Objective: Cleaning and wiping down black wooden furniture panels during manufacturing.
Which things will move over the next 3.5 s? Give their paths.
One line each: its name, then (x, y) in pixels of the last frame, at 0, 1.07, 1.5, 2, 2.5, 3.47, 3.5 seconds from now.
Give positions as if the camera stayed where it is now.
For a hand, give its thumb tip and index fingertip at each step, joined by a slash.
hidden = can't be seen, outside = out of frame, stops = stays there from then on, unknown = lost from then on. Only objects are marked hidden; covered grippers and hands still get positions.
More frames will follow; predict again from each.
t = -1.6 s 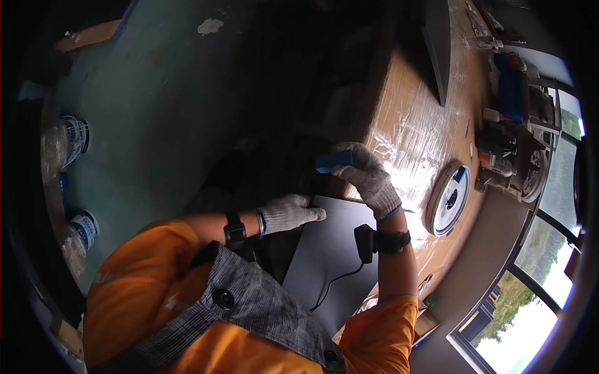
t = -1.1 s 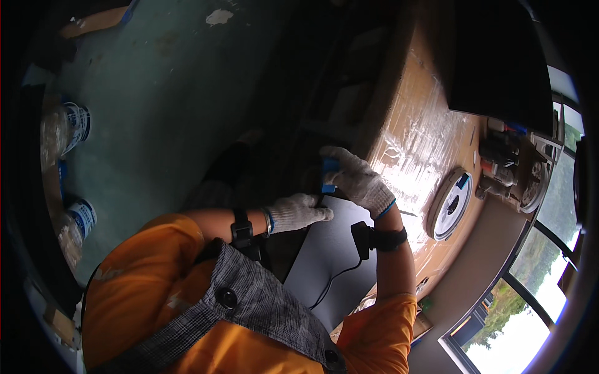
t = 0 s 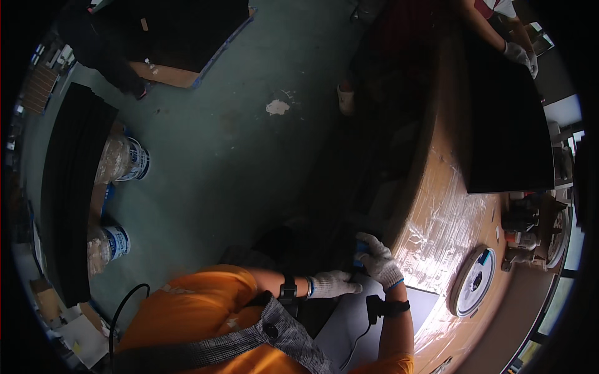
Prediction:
blue sponge block with black tip: (360, 253) (408, 266) (375, 265) (371, 267) (384, 270) hidden hidden
left hand: (360, 288)/(352, 282) (360, 283)/(346, 285) (358, 285)/(347, 283) (359, 288)/(349, 286) (358, 285)/(349, 281) (333, 259)/(327, 266) (327, 254)/(323, 262)
right hand: (359, 257)/(360, 236) (406, 269)/(419, 253) (369, 271)/(386, 252) (366, 273)/(382, 252) (378, 276)/(396, 258) (413, 269)/(408, 250) (410, 263)/(404, 244)

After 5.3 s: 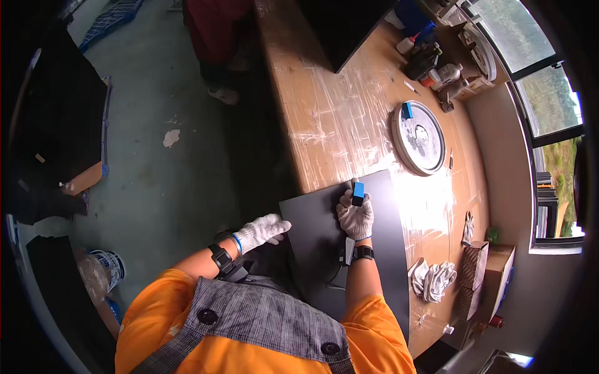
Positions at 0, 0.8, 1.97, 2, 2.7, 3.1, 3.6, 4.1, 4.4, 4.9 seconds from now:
blue sponge block with black tip: (358, 194) (329, 189) (356, 181) (355, 181) (388, 169) (411, 180) (413, 183) (398, 167) (390, 165) (388, 165)
left hand: (288, 223)/(287, 226) (281, 241)/(297, 246) (292, 209)/(293, 212) (294, 210)/(293, 214) (297, 211)/(287, 215) (301, 212)/(289, 215) (323, 213)/(315, 216) (323, 218)/(301, 210) (326, 215)/(302, 207) (326, 210)/(302, 205)
right hand: (367, 197)/(354, 184) (332, 198)/(334, 172) (368, 182)/(369, 161) (364, 184)/(364, 163) (386, 175)/(391, 157) (412, 177)/(414, 176) (419, 180)/(417, 181) (402, 162)/(402, 160) (392, 161)/(391, 155) (390, 162)/(392, 154)

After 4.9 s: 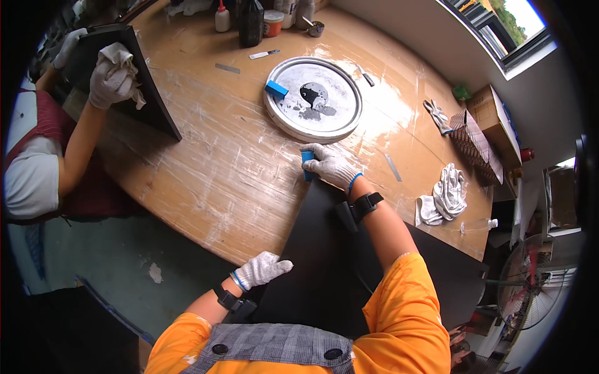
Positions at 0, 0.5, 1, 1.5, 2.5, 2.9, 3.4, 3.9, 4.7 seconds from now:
blue sponge block with black tip: (308, 165) (313, 157) (329, 156) (339, 168) (395, 200) (395, 219) (383, 229) (383, 236) (354, 130)
left hand: (291, 264)/(273, 270) (291, 262)/(274, 270) (290, 260)/(277, 269) (290, 260)/(279, 266) (286, 255)/(270, 265) (287, 254)/(270, 257) (283, 253)/(263, 256) (267, 228)/(250, 232) (263, 208)/(260, 196)
right hand: (307, 162)/(304, 148) (310, 157)/(307, 142) (325, 158)/(329, 140) (332, 170)/(338, 151) (390, 201)/(396, 185) (406, 216)/(402, 208) (394, 227)/(388, 223) (393, 232)/(385, 228) (350, 130)/(361, 117)

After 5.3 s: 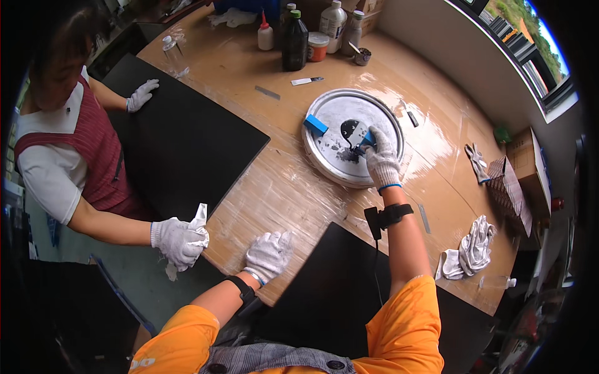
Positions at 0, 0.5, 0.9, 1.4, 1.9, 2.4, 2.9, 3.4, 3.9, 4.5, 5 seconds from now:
blue sponge block with black tip: (368, 139) (365, 141) (364, 142) (361, 145) (364, 141) (369, 143) (379, 143) (383, 222) (382, 241) (380, 238) (383, 237)
right hand: (365, 147)/(370, 128) (363, 149)/(366, 130) (365, 147)/(368, 129) (366, 149)/(367, 130) (366, 148)/(371, 130) (370, 150)/(375, 131) (375, 143)/(381, 137) (390, 223)/(375, 220) (391, 247)/(378, 228) (391, 243)/(375, 227) (393, 241)/(379, 230)

